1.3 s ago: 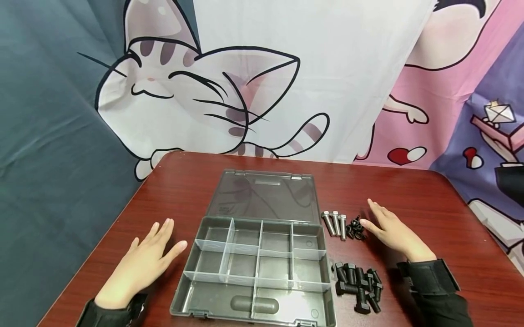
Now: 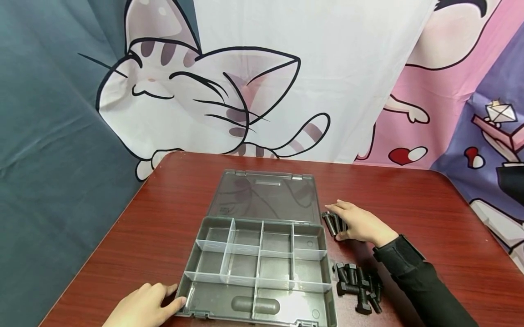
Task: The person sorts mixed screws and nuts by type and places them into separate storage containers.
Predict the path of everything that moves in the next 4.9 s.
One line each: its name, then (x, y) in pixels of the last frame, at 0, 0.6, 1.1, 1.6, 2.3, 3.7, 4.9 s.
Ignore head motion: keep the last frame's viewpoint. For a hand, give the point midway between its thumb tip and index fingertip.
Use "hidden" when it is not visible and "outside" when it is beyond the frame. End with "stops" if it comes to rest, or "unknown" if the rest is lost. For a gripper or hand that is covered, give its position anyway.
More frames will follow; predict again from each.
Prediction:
silver hex bolt: (329, 223) (329, 223) (328, 223) (328, 225) (331, 222) (295, 224) (244, 242)
left hand: (175, 303) (167, 309) stops
right hand: (326, 222) (323, 224) (323, 224) (321, 225) (325, 221) (288, 226) (237, 242)

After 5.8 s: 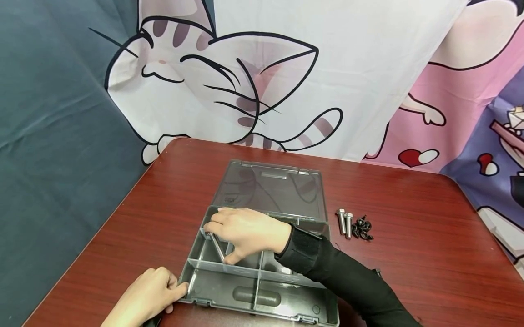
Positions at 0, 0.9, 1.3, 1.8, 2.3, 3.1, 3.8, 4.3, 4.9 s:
silver hex bolt: (218, 248) (211, 258) stops
right hand: (210, 247) (201, 245) (206, 240) (221, 233) (239, 222) (256, 216) (273, 214) (291, 210) (320, 210)

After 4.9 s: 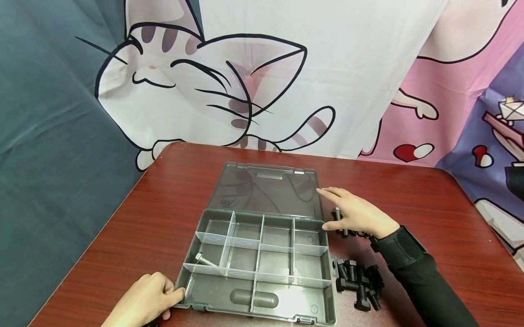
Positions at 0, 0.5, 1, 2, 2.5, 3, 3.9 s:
silver hex bolt: (338, 217) (338, 217) (338, 217) (336, 219) (336, 218) (334, 216) (328, 206)
right hand: (314, 209) (325, 213) (327, 220) (327, 220) (327, 219) (326, 215) (318, 206)

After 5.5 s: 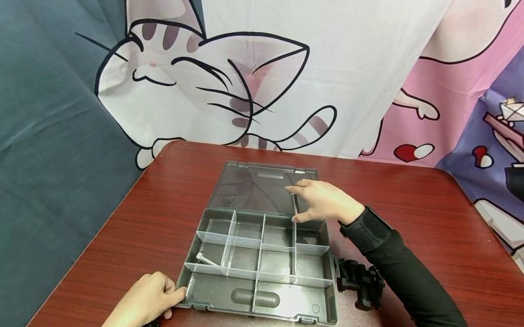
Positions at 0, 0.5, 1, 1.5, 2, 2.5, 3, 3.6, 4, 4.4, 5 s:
silver hex bolt: (296, 205) (283, 209) (266, 214) (249, 222) (240, 227) (229, 237) (220, 242) (212, 247) (212, 253) stops
right hand: (284, 205) (272, 208) (254, 214) (238, 222) (227, 227) (216, 236) (207, 241) (198, 246) (195, 244) (198, 242) (217, 233)

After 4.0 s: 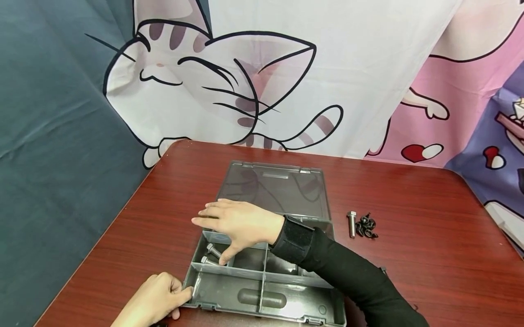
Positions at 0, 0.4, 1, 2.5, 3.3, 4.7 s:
right hand: (201, 243) (204, 241) (223, 232) (276, 210) (301, 204) (340, 219)

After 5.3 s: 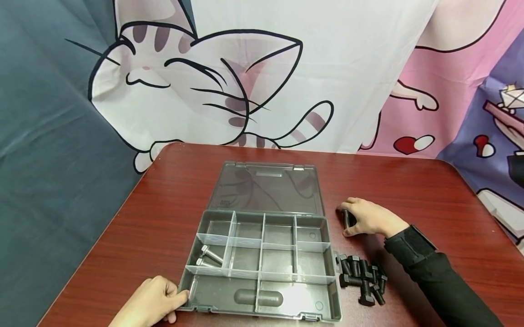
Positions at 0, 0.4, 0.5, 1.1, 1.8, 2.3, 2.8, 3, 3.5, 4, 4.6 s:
silver hex bolt: (346, 219) (346, 220) (347, 220) (343, 214) (333, 202) (312, 200) (293, 200) (284, 201) (264, 210) (242, 220) (222, 235)
right hand: (335, 222) (336, 221) (336, 221) (333, 213) (322, 203) (301, 201) (282, 202) (273, 202) (253, 210) (231, 220) (212, 235)

